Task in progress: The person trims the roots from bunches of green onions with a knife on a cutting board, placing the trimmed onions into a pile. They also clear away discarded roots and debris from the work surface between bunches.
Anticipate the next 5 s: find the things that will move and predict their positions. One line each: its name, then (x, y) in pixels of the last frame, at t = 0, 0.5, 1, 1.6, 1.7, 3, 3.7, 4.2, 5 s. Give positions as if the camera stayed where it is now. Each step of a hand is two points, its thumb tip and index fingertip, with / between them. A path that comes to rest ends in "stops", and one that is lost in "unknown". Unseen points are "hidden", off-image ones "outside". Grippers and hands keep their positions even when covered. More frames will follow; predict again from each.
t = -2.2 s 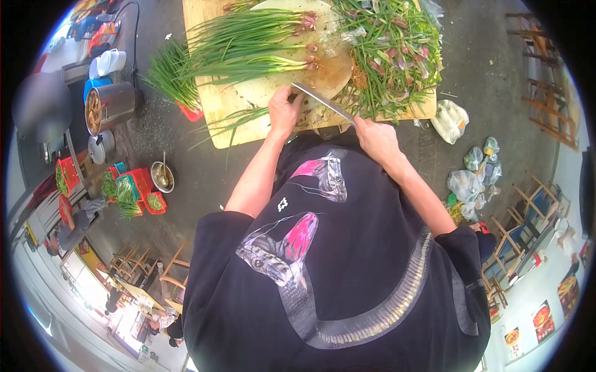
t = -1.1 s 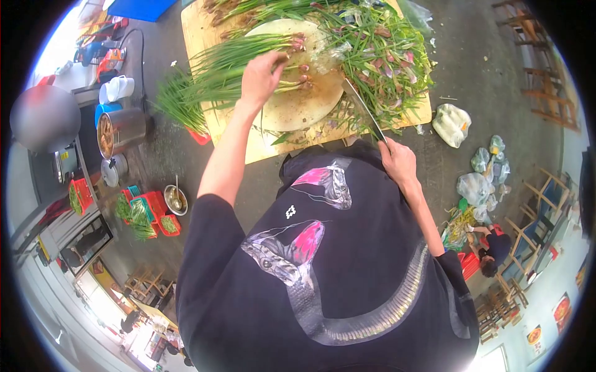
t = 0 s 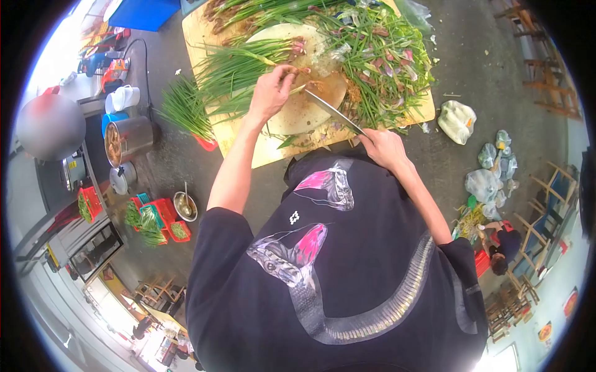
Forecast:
steel cleaver: (335, 112) (343, 105) (350, 110) (329, 117) (328, 118) (330, 119) (326, 117) stops
single green onion: (255, 59) (248, 93) (269, 119) stops
left hand: (293, 75)/(294, 69) (295, 79)/(293, 69) (317, 114)/(313, 108) stops

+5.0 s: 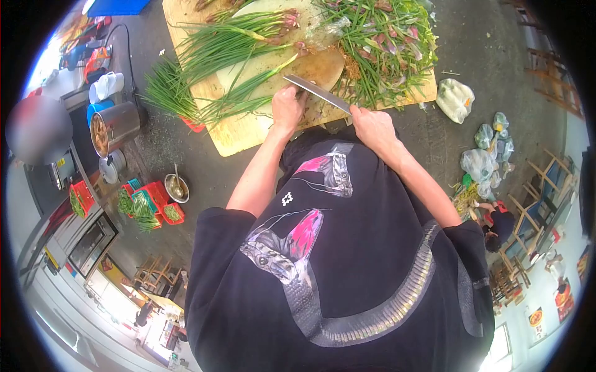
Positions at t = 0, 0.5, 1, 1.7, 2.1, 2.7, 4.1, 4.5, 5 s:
steel cleaver: (320, 94) (358, 78) (365, 86) (368, 89) (357, 91) (337, 85) (324, 92) stops
single green onion: (257, 102) (253, 102) (236, 66) (248, 54) stops
single green onion: (253, 83) (253, 83) (253, 83) (239, 94) (249, 97) (257, 117) stops
left hand: (307, 93)/(308, 86) (307, 94)/(304, 87) (280, 73)/(282, 65) (282, 70)/(276, 58) (301, 71)/(300, 64) (307, 88)/(307, 84) stops
right hand: (358, 118)/(358, 115) (376, 113)/(379, 111) (383, 122)/(384, 118) (386, 129)/(386, 125) (378, 124)/(379, 120) (365, 117)/(367, 115) (358, 118)/(360, 117) stops

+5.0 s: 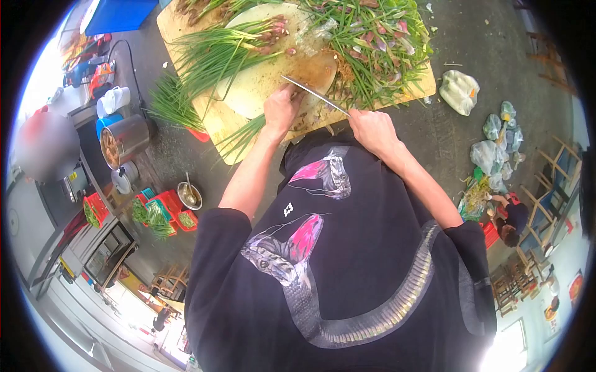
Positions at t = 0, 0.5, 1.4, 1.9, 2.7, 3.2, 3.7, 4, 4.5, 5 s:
steel cleaver: (318, 95) (312, 89) (337, 79) (336, 80) (333, 78) (308, 80) (312, 82) (318, 81) (317, 78) (317, 74)
single green onion: (257, 125) (256, 126) (239, 131) (233, 74) (236, 71) (236, 71) (236, 71) (236, 71) (236, 71) hidden
bunch of green onions: hidden hidden hidden outside outside outside outside outside outside (227, 29)
left hand: (303, 94)/(300, 89) (302, 94)/(297, 88) (283, 102)/(283, 88) (269, 54)/(269, 34) (241, 84)/(234, 77) (231, 106)/(222, 100) (204, 8)/(205, 9) outside (198, 1)/(196, 8) (160, 65)/(168, 55)
right hand: (355, 119)/(359, 120) (346, 113)/(352, 115) (359, 110)/(364, 110) (355, 112)/(361, 112) (351, 111)/(356, 113) (339, 100)/(338, 94) (342, 100)/(341, 95) (343, 99)/(342, 94) (343, 98)/(342, 93) (339, 102)/(342, 98)

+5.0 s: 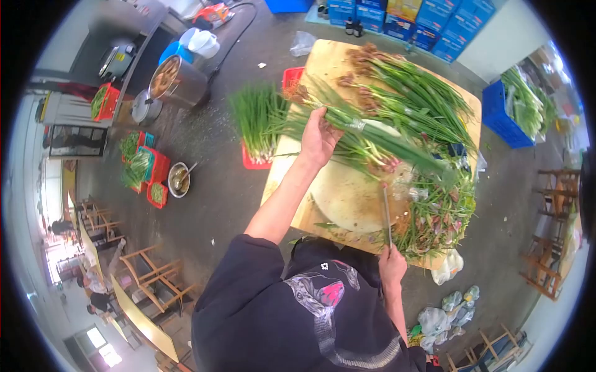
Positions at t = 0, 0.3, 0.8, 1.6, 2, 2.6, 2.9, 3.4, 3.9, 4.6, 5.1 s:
steel cleaver: (387, 216) (388, 216) (392, 220) (390, 217) (388, 212) (386, 212) (385, 212) (386, 213) (424, 210) (388, 221) (392, 225)
bunch of green onions: (372, 133) (341, 182) (327, 198) (313, 161) (331, 156) (332, 156) (330, 158) (312, 159) (329, 152) (333, 167) (333, 172)
left hand: (318, 108)/(329, 107) (287, 158)/(295, 155) (272, 196)/(284, 190) (289, 221)/(298, 213) (331, 204)/(336, 202) (319, 209)/(310, 197) (322, 212)/(313, 202) (305, 200)/(321, 196) (319, 193)/(345, 193) (338, 229)/(344, 211) (339, 231)/(346, 215)
right hand: (386, 247)/(388, 244) (383, 247)/(386, 247) (388, 247)/(391, 250) (393, 244)/(396, 247) (392, 239)/(395, 242) (388, 241)/(391, 244) (389, 241)/(393, 244) (388, 240)/(391, 242) (411, 240)/(401, 246) (371, 264)/(369, 256) (372, 267)/(373, 259)

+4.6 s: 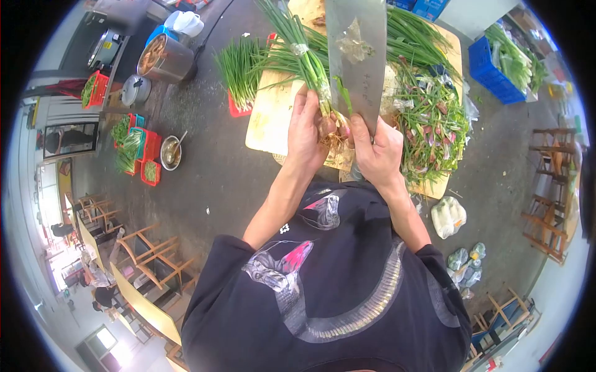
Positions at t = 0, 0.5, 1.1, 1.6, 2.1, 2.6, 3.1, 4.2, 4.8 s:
steel cleaver: (358, 65) (363, 68) (354, 68) (355, 62) (385, 55) (374, 45) (358, 52) (400, 46) (425, 112)
bunch of green onions: (305, 60) (306, 64) (314, 70) (316, 70) (322, 73) (311, 70) (309, 67) (314, 81) (330, 80)
left hand: (311, 92)/(317, 83) (312, 95)/(320, 86) (322, 105)/(331, 98) (325, 109)/(330, 103) (330, 118)/(334, 105) (308, 101)/(330, 95) (315, 94)/(339, 78) (331, 104)/(333, 101) (362, 101)/(359, 105)
right hand: (352, 119)/(349, 115) (354, 123)/(354, 116) (354, 120)/(354, 116) (354, 114)/(354, 109) (378, 101)/(374, 118) (364, 96)/(358, 103) (350, 107)/(349, 99) (386, 96)/(380, 98) (417, 144)/(411, 160)

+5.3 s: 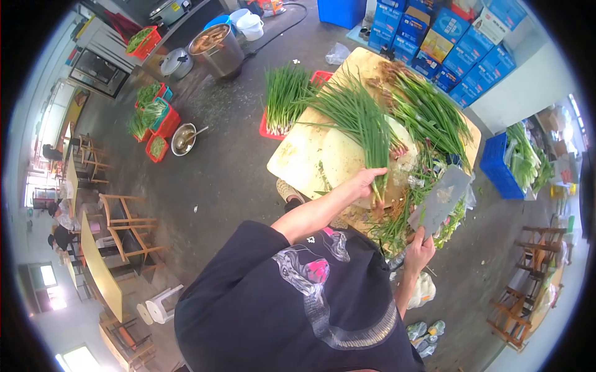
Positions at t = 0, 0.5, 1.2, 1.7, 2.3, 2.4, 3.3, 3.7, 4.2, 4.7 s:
steel cleaver: (439, 203) (438, 197) (432, 208) (436, 217) (422, 227) (422, 226) (374, 190) (403, 217) (392, 202) (404, 213)
bunch of green onions: (374, 144) (363, 148) (354, 153) (350, 148) (350, 156) (349, 156) (314, 169) (337, 151) (335, 154) (338, 160)
left hand: (386, 168)/(387, 169) (376, 171)/(376, 172) (372, 169)/(375, 170) (366, 177)/(365, 174) (363, 181)/(374, 175) (361, 182)/(373, 176) (340, 168)/(341, 158) (354, 172)/(364, 165) (347, 179)/(360, 174) (357, 187)/(364, 180)
right hand: (423, 228)/(413, 238) (425, 224)/(420, 234) (413, 233)/(406, 240) (415, 242)/(409, 248) (404, 256)/(403, 257) (405, 255)/(403, 256) (374, 212)/(374, 220) (393, 239)/(389, 246) (387, 226)/(385, 231) (391, 238)/(389, 242)

